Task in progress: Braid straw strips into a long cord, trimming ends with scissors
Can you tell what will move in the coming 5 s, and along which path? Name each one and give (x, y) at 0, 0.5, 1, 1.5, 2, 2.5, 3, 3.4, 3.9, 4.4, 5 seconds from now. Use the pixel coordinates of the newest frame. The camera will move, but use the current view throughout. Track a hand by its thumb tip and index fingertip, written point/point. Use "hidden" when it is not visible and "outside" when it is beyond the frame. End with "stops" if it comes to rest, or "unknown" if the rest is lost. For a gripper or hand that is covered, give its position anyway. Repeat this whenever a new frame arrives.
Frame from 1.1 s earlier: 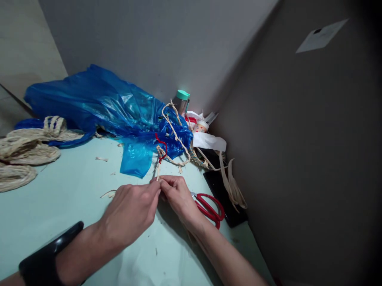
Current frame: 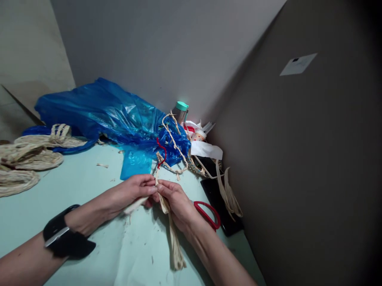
narrow pale straw strip: (221, 188) (221, 188) (221, 188) (221, 188) (221, 188) (221, 188) (221, 188) (221, 188) (221, 188) (221, 188) (220, 170)
left hand: (163, 188)/(159, 189) (161, 190)/(154, 190) (155, 189)/(153, 194) (156, 189)/(156, 191) (155, 192)/(155, 189) (151, 195)/(147, 206) (155, 195)/(154, 205) (162, 205)/(153, 219) (162, 194)/(162, 193) (158, 190)/(155, 193) (158, 189)/(158, 193)
right hand: (154, 185)/(155, 196) (158, 192)/(154, 184) (163, 198)/(159, 195) (153, 194)/(149, 200) (152, 190)/(152, 202) (155, 193)/(157, 209) (154, 191)/(155, 208) (156, 194)/(151, 200) (155, 196)/(154, 209) (158, 199)/(157, 200) (219, 170)/(219, 170)

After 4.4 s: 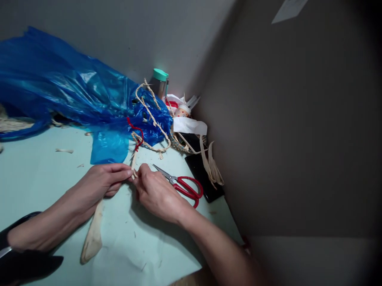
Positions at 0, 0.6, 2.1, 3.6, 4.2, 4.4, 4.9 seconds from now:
narrow pale straw strip: (206, 163) (203, 145) (138, 192) (158, 226) (163, 216) (170, 221) (168, 220)
left hand: (136, 171)/(134, 174) (135, 170)/(136, 174) (139, 170)/(145, 170) (138, 172)/(141, 172) (137, 173)/(143, 167) (135, 174)/(142, 169) (136, 175)/(137, 183)
right hand: (136, 180)/(137, 181) (201, 145)/(202, 144) (142, 181)/(145, 186) (133, 185)/(132, 194) (133, 173)/(132, 167) (132, 175)/(127, 173) (135, 174)/(128, 176)

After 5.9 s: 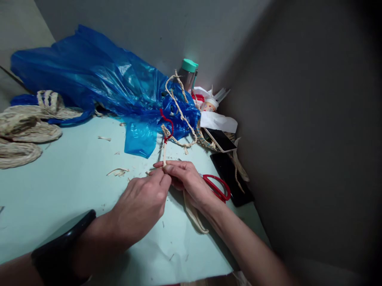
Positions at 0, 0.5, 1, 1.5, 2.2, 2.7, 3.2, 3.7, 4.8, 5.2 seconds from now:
wide pale straw strip: (239, 165) (239, 165) (239, 165) (239, 165) (239, 165) (239, 165) (239, 165) (239, 165) (239, 165) (237, 148)
left hand: (165, 185)/(168, 187) (169, 162)/(167, 165) (166, 170)/(164, 174) (165, 170)/(164, 173) (165, 169)/(166, 167) (161, 170)/(162, 168) (166, 184)/(168, 191) (166, 163)/(167, 165) (167, 171)/(166, 175) (167, 168)/(168, 173)
right hand: (165, 168)/(154, 169) (164, 170)/(158, 179) (171, 178)/(165, 170) (171, 172)/(173, 181) (174, 162)/(169, 167) (165, 169)/(171, 183) (164, 171)/(156, 174) (164, 168)/(159, 177) (190, 158)/(192, 166) (235, 157)/(236, 158)

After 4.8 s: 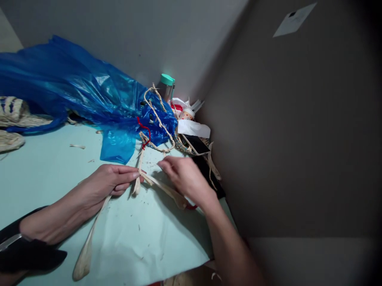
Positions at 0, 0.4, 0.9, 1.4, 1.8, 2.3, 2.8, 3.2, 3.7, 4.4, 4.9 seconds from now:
braided straw cord: (141, 162) (141, 160) (141, 160) (140, 159) (138, 157) (132, 158) stops
wide pale straw strip: (214, 166) (211, 152) (211, 152) (214, 142) (190, 163) (152, 185) (149, 180) (150, 181) (145, 183) (155, 180) (143, 185)
left hand: (143, 175)/(144, 179) (144, 172)/(145, 177) (144, 172)/(145, 177) (143, 172)/(144, 172) (145, 173)/(146, 165) (146, 171)/(146, 178) (146, 176)/(143, 177) (147, 175)/(145, 180) (147, 175)/(139, 181) (146, 179)/(144, 182) (147, 177)/(144, 181)
right hand: (166, 162)/(169, 169) (209, 160)/(210, 161) (212, 161)/(211, 162) (217, 147)/(215, 147) (191, 149)/(192, 151) (149, 174)/(154, 174) (151, 174)/(155, 173) (149, 174)/(153, 174) (142, 177)/(150, 176) (175, 157)/(175, 159) (195, 147)/(194, 142)

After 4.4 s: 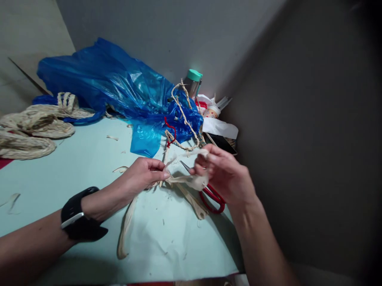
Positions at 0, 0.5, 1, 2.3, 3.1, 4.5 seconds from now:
braided straw cord: (165, 154) (165, 154) (166, 154) (167, 157) (168, 157) (165, 162)
wide pale straw strip: (184, 178) (170, 181) (178, 173) (175, 213) hidden (148, 215)
left hand: (173, 176)/(169, 178) (174, 174)/(170, 178) (173, 168)/(174, 173) (171, 168)/(168, 155) (173, 171)/(172, 167) (168, 172)/(167, 157)
right hand: (209, 157)/(207, 159) (225, 148)/(223, 142) (175, 158)/(174, 164) (176, 171)/(179, 177) (167, 197)/(163, 186) unknown

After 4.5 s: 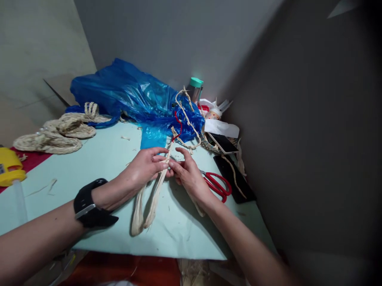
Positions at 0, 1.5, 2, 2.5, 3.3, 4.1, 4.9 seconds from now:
wide pale straw strip: (155, 200) hidden (186, 209) (187, 205) hidden hidden hidden
left hand: (172, 164)/(172, 152) (164, 182)/(177, 178) (167, 166)/(171, 164) (172, 168)/(171, 170) (171, 168)/(172, 171) (167, 169)/(167, 169) (169, 175)/(169, 183)

